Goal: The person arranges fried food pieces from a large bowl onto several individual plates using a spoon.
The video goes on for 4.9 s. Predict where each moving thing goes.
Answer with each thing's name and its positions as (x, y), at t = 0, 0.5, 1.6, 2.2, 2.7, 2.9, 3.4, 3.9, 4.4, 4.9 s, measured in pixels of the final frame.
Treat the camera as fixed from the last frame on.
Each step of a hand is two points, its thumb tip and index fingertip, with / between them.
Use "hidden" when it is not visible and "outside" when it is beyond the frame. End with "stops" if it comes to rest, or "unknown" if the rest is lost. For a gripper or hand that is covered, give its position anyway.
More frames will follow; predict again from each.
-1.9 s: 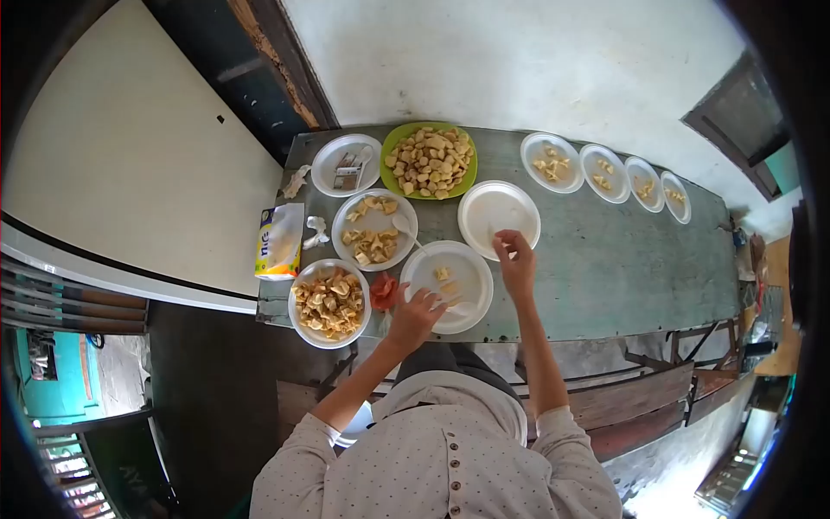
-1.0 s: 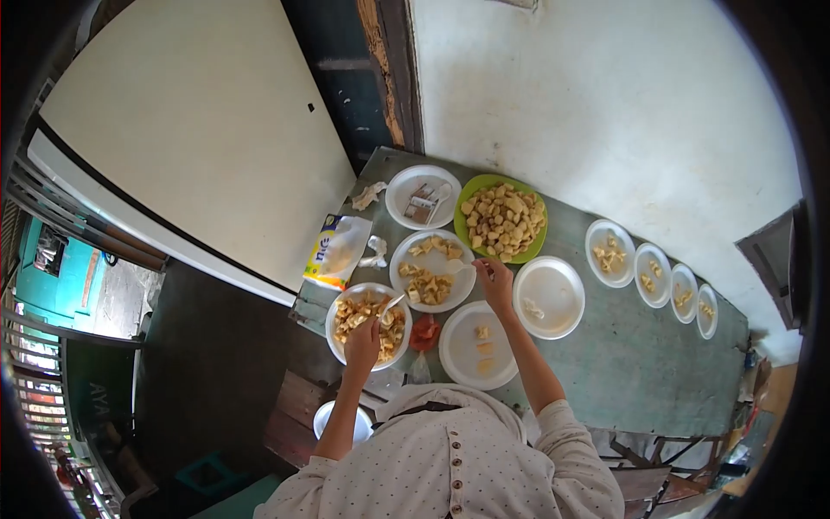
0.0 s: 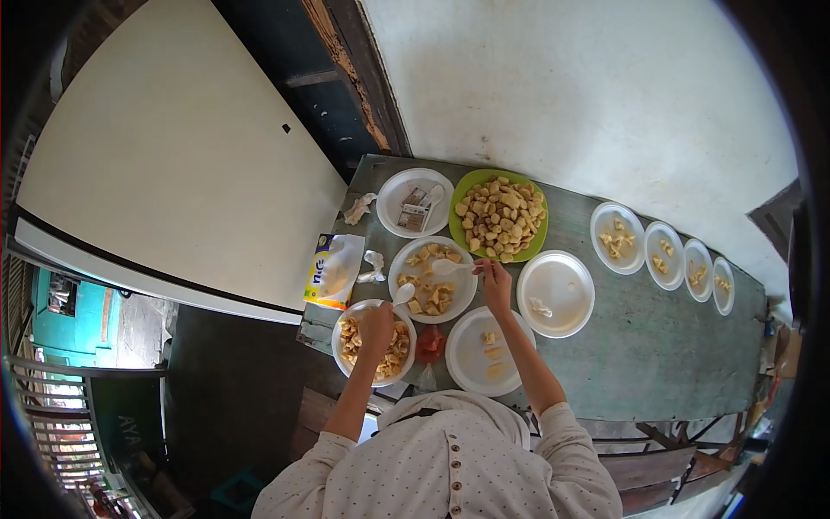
white plastic spoon: (401, 297) (398, 297) (416, 284) (469, 370) (465, 357) (467, 355) (472, 357) (447, 330) (393, 296) (397, 293)
white plastic spoon: (451, 266) (445, 263) (467, 287) (513, 365) (518, 360) (512, 360) (515, 371) (501, 348) (445, 285) (442, 288)
fried food piece: hidden hidden (446, 278) (494, 357) stops
left hand: (392, 309)/(389, 312) (388, 307)/(385, 311) (405, 303)/(405, 296) (453, 379)/(454, 377) (448, 368)/(450, 363) (452, 365)/(454, 358) (455, 367)/(459, 360) (436, 343)/(436, 338) (384, 313)/(382, 311) (388, 310)/(387, 305)
right hand: (486, 260)/(477, 264) (467, 268)/(464, 266) (502, 290)/(489, 290) (542, 369)/(533, 369) (538, 373)/(533, 369) (532, 372)/(529, 368) (535, 385)/(531, 381) (524, 361)/(518, 358) (464, 281)/(459, 279) (469, 281)/(458, 284)

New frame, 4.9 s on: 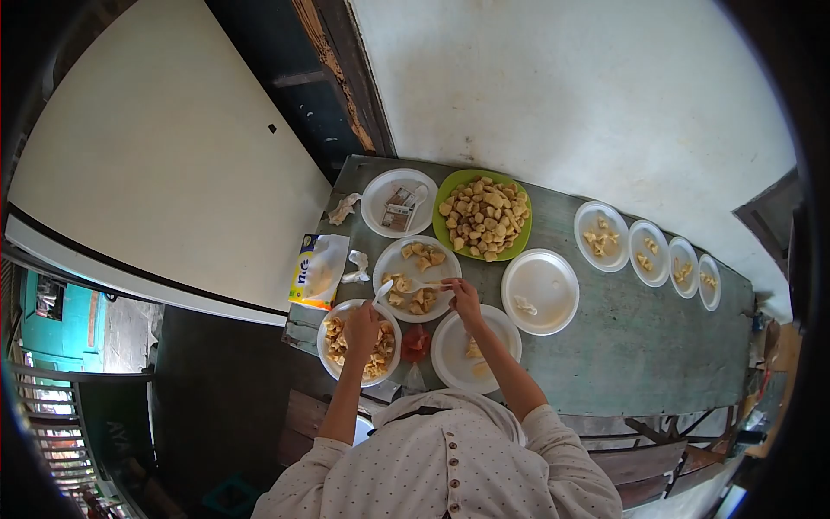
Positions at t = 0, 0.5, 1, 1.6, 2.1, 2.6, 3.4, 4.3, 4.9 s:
white plate with a small food portion: (476, 349) (476, 349) (476, 349) (476, 349) (476, 349) (476, 349) (475, 346) (581, 376) (659, 367)
white plastic spoon: (381, 292) (435, 337) (454, 374) (458, 374) (460, 373) (404, 307) (404, 285) stops
white plastic spoon: (427, 287) (490, 328) (499, 370) (509, 367) (501, 370) (456, 296) (443, 279) stops
fried food piece: (406, 291) (474, 337) (481, 377) (735, 307) stops
left hand: (373, 309)/(372, 304) (419, 349)/(423, 340) (441, 383)/(442, 379) (442, 384)/(443, 378) (444, 380)/(445, 375) (392, 327)/(393, 319) (388, 304)/(386, 294) (526, 317)/(526, 310) (581, 323)/(580, 318)
right hand: (453, 280)/(443, 282) (522, 328)/(510, 330) (527, 373)/(518, 374) (532, 382)/(527, 379) (524, 383)/(520, 381) (484, 319)/(479, 311) (503, 375)/(510, 374) (594, 408)/(594, 410) (658, 396)/(655, 400)

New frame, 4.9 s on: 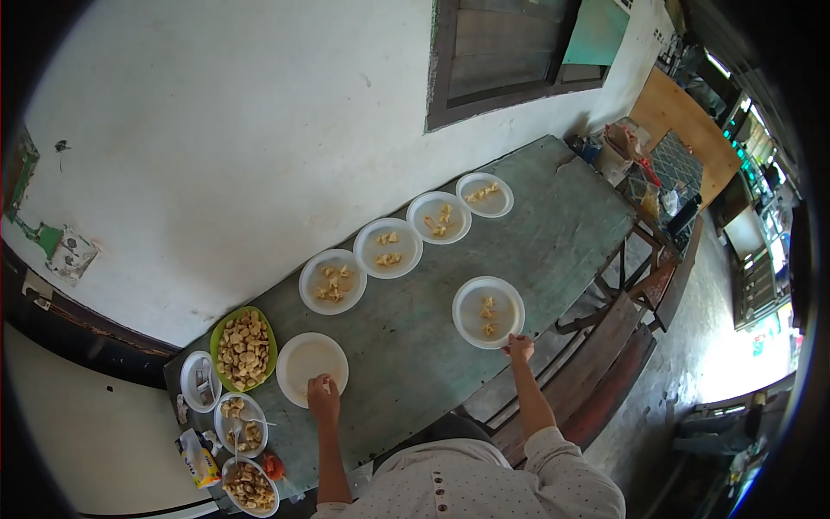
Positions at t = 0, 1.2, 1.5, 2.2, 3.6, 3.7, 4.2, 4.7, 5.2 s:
white plate with a small food portion: (488, 313) (535, 192) (523, 181) (519, 175) stops
left hand: (329, 380)/(327, 377) (369, 359)/(364, 359) (378, 352)/(373, 353) (520, 288)/(510, 278) (496, 411)/(477, 407) (481, 415)/(461, 417) (416, 455)/(420, 457) (404, 482)/(399, 475) (387, 479)/(377, 471)
right hand: (511, 333)/(513, 338) (550, 208)/(552, 214) (538, 197)/(540, 201) (470, 306)/(458, 320) (518, 395)/(512, 388) (522, 395)/(516, 386) (502, 401)/(500, 393) (428, 452)/(424, 440) (366, 433)/(359, 424)

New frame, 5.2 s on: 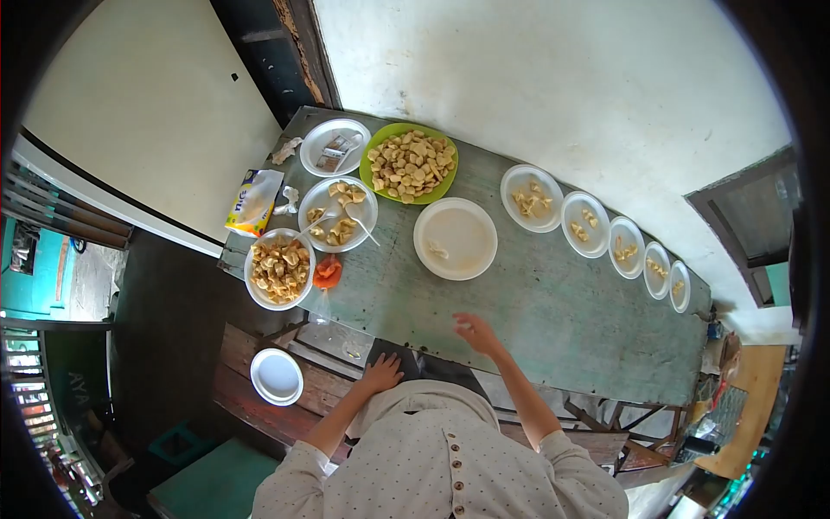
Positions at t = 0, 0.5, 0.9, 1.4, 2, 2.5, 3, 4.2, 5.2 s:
empty white plate: (455, 239) (449, 249) (413, 291) (410, 287) (413, 286) stops
small crumpled tissue: (438, 252) (438, 252) (395, 301) (428, 277) (413, 254) (383, 291) (432, 258) (419, 283) (390, 293)
left hand: (402, 376)/(399, 361) (344, 310)/(344, 302) (369, 291)/(366, 284) (368, 282)/(366, 272) (371, 283)/(371, 269) stops
right hand: (454, 332)/(452, 318) (429, 288)/(433, 279) (393, 308)/(395, 300) (417, 278)/(419, 273) (406, 257)/(404, 253) (390, 290)/(383, 284) (425, 262)/(425, 258) (415, 288)/(412, 284) (390, 299)/(383, 291)

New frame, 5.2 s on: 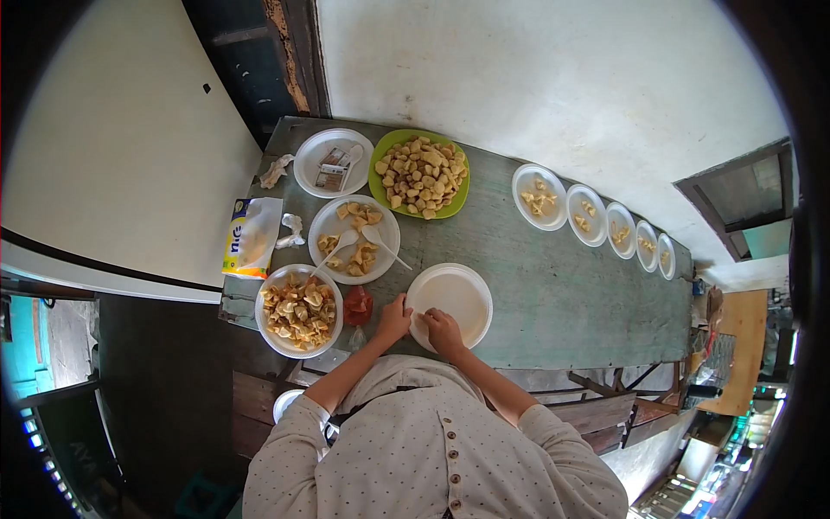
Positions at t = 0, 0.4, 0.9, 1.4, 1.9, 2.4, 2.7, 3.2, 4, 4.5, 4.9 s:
empty white plate: (449, 308) (446, 309) (447, 310) (444, 309) (448, 310) (444, 302) (446, 302) (443, 302) (437, 293) stops
small crumpled tissue: (425, 315) (463, 277) (441, 298) (469, 292) (482, 299) (459, 318) (470, 297) (457, 312) (456, 307) (428, 324) (453, 297)
left hand: (411, 308)/(407, 296) (411, 310)/(407, 296) (413, 304)/(405, 292) (421, 297)/(416, 285) (425, 300)/(420, 285) (420, 296)/(414, 283) (422, 296)/(417, 283) (418, 296)/(413, 284) (410, 293)/(404, 282) stops
right hand: (431, 323)/(422, 316) (467, 288)/(461, 283) (450, 307)/(439, 299) (478, 303)/(471, 295) (489, 310)/(481, 303) (468, 324)/(459, 317) (474, 303)/(469, 300) (459, 316)/(456, 314) (457, 306)/(455, 302) (430, 323)/(428, 318) (455, 302)/(453, 295)

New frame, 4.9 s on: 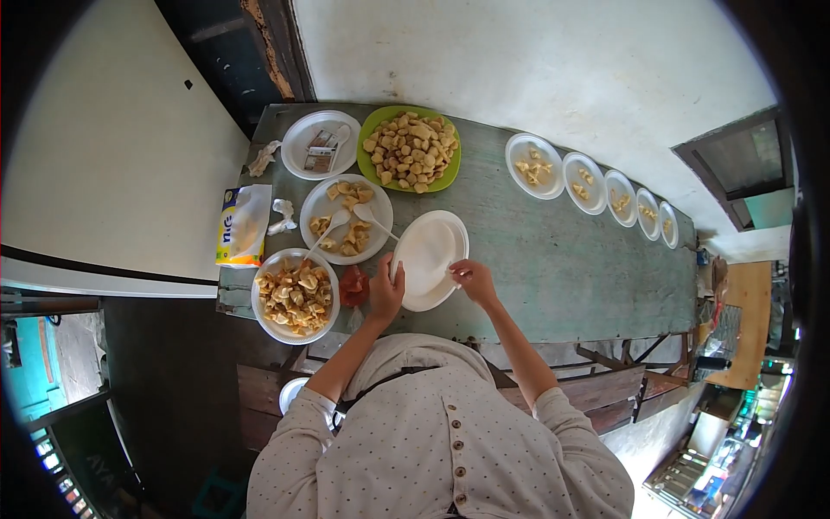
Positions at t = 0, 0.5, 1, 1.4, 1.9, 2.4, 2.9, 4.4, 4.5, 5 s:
empty white plate: (429, 261) (429, 261) (432, 262) (450, 266) (450, 271) stops
small crumpled tissue: (451, 271) (437, 286) (417, 296) (444, 279) (307, 236) (284, 237) stops
white tissue sheet: hidden hidden hidden hidden hidden (240, 225) (390, 241) (463, 264) (463, 262) (435, 257)
left hand: (401, 265)/(393, 255) (400, 266)/(392, 257) (404, 267)/(396, 256) (420, 275)/(410, 262) (361, 298)/(359, 289) (258, 252)/(246, 244) (421, 291)/(420, 281) (422, 272)/(415, 259) stops
right hand: (453, 275)/(451, 269) (444, 287)/(441, 284) (422, 294)/(417, 290) (449, 276)/(442, 269) (310, 244)/(303, 234) (362, 279)/(354, 274) (426, 236)/(406, 231) (442, 285)/(459, 267) (443, 283)/(458, 266) (423, 285)/(425, 264)

